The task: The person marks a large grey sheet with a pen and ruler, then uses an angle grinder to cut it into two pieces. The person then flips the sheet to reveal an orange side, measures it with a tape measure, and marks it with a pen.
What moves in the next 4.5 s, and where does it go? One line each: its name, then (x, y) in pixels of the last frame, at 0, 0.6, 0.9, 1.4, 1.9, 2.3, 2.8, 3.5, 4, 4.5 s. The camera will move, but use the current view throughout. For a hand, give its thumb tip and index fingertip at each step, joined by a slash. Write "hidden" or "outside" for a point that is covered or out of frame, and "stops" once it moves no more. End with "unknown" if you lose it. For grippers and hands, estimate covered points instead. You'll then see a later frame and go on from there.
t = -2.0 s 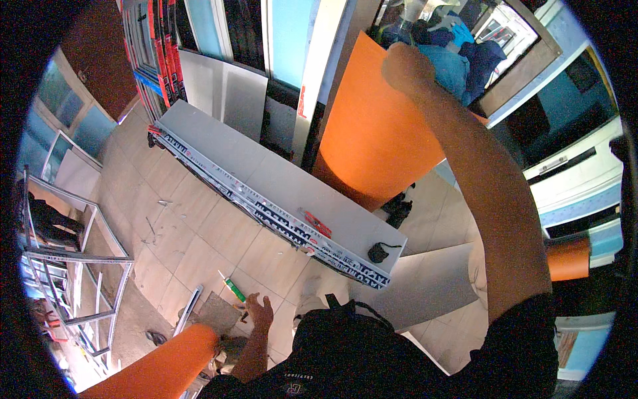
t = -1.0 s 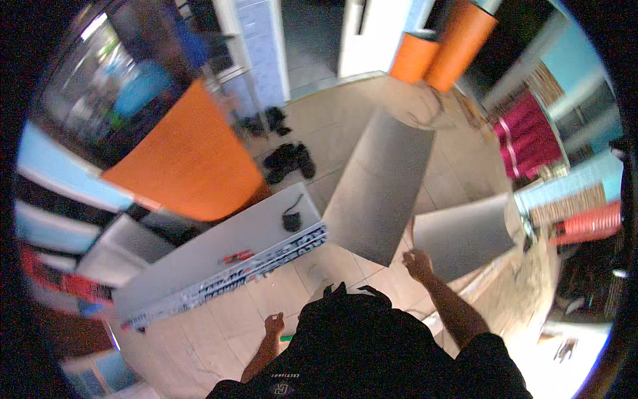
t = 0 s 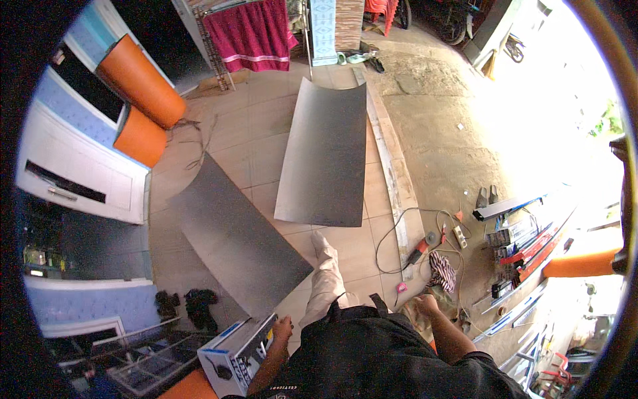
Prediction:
large laminate sheet, grey back and orange wood-grain face: (324, 155) (324, 155) (324, 155) (324, 155) (324, 155) (323, 159) (347, 156) (366, 156) stops
left hand: (289, 317)/(290, 323) (287, 238)/(288, 246) (303, 248)/(300, 253) (319, 230)/(313, 232) (279, 185)/(267, 179) (268, 172)/(263, 177) (287, 140)/(282, 144) (335, 120)/(332, 119) (332, 190)/(329, 181) (332, 206)/(332, 196)
right hand: (416, 300)/(417, 304) (410, 246)/(410, 250) (421, 265)/(422, 273) (394, 210)/(399, 218) (365, 156)/(372, 158) (359, 155)/(360, 155) (389, 169)/(389, 167) (376, 201)/(378, 203) (374, 195)/(373, 198) (376, 198)/(375, 198)

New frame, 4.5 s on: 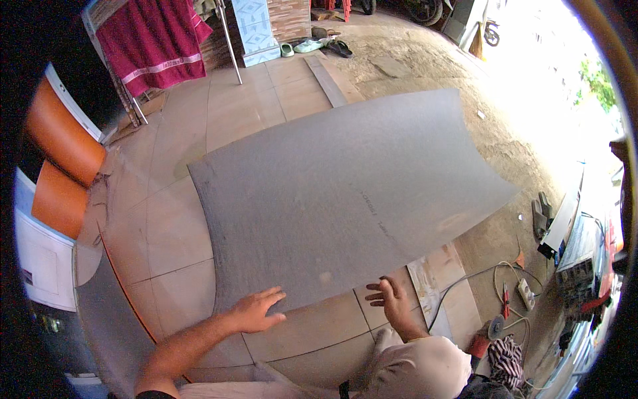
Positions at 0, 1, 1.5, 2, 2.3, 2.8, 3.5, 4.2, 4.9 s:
large laminate sheet, grey back and orange wood-grain face: (339, 199) (337, 200) (339, 201) (344, 190) (357, 179) (310, 123) (379, 159) (365, 231) (357, 236)
left hand: (283, 321)/(283, 294) (301, 307)/(302, 285) (314, 302)/(312, 278) (325, 279)/(320, 277) (329, 216)/(315, 212) outside (144, 70)/(147, 79) (259, 169)/(241, 163) (359, 343)/(365, 317)
right hand: (382, 283)/(378, 281) (375, 332)/(375, 322) (373, 331)/(375, 321) (374, 318)/(375, 311) (378, 274)/(372, 274) (394, 202)/(360, 189) (466, 249)/(439, 234) (420, 288)/(416, 294) (427, 300)/(423, 306)

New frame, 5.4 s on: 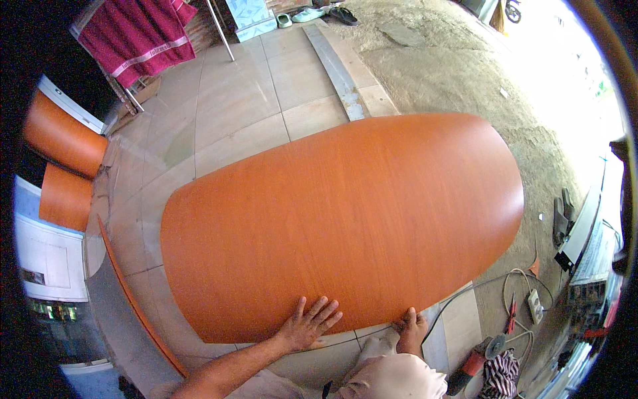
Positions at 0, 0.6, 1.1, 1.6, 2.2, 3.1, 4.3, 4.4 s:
large laminate sheet, grey back and orange wood-grain face: (344, 224) (346, 225) (349, 223) (352, 224) (353, 221) (359, 221) stops
left hand: (327, 346)/(338, 314) (365, 263)/(349, 225) stops
right hand: (412, 309)/(408, 313) (418, 312)/(413, 316) (419, 313)/(415, 320) (455, 317)/(459, 320) (481, 286)/(474, 291) (500, 272)/(495, 271) (405, 299)/(417, 283) (406, 300)/(417, 283)

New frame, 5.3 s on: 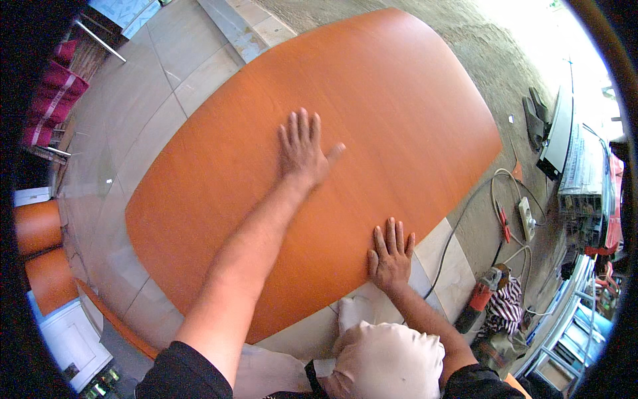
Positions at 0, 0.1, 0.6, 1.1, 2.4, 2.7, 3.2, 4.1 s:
pink and blue tape measure: hidden hidden hidden (443, 362) (443, 362) (443, 362) (444, 361) (385, 248)
black pen: hidden hidden hidden (503, 262) (503, 240) (544, 245) (442, 362) hidden
left hand: (338, 145)/(313, 112) (354, 180)/(331, 145) (362, 248)/(362, 218) (358, 274)/(363, 244) (318, 244)/(302, 216) (314, 242)/(300, 214) (311, 239)/(298, 211) (323, 210)/(293, 180)
right hand: (371, 251)/(379, 228) (372, 249)/(379, 226) (374, 245)/(383, 221) (399, 303)/(409, 289) (501, 239)/(502, 240) (540, 241)/(541, 242) (435, 357)/(445, 358) (390, 250)/(392, 221)

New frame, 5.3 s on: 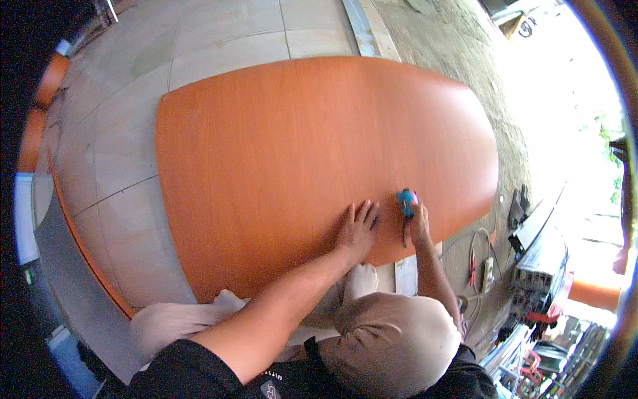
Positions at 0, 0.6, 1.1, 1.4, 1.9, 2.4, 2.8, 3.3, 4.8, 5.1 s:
pink and blue tape measure: (406, 202) (377, 214) (414, 194) (421, 208) (421, 206) (429, 210) (436, 209) stops
black pen: hidden (379, 202) (398, 204) (409, 206) (425, 207) (433, 213) (436, 215) (425, 214) (412, 225) (412, 225)
left hand: (371, 238)/(377, 219) (360, 207)/(360, 211) (162, 230)/(166, 232) (170, 256)/(172, 258) (159, 254)/(160, 259) (158, 255)/(158, 256) (160, 255)/(157, 257) (161, 254)/(157, 257) (157, 254)/(154, 253) (156, 253)/(153, 252)
right hand: (413, 202)/(406, 194) (377, 212)/(366, 206) (409, 199)/(408, 190) (416, 210)/(416, 202) (421, 209)/(423, 200) (430, 213)/(432, 203) (434, 214)/(438, 200) (422, 222)/(422, 214) (390, 217)/(391, 213) (390, 217)/(391, 213)

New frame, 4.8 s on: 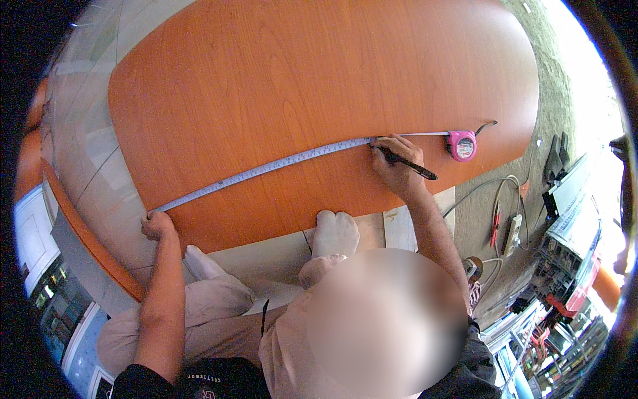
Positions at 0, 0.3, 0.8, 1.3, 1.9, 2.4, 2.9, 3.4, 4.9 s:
pink and blue tape measure: (461, 146) (461, 146) (468, 143) (439, 85) outside (434, 9) (430, 12) (429, 10) (425, 112)
black pen: (407, 164) (407, 163) (432, 190) (450, 127) (416, 8) outside outside outside (437, 146)
left hand: (148, 214)/(147, 213) (147, 213)/(146, 213) (150, 214)/(152, 219) (135, 170)/(134, 172) (115, 106)/(116, 106) (116, 107)/(118, 106) (117, 108)/(118, 108) (117, 107)/(118, 106) (87, 130)/(88, 126)
right hand: (376, 150)/(377, 146) (376, 151)/(376, 146) (436, 150)/(444, 136) (452, 97)/(454, 84) outside outside outside outside (423, 115)/(423, 98)

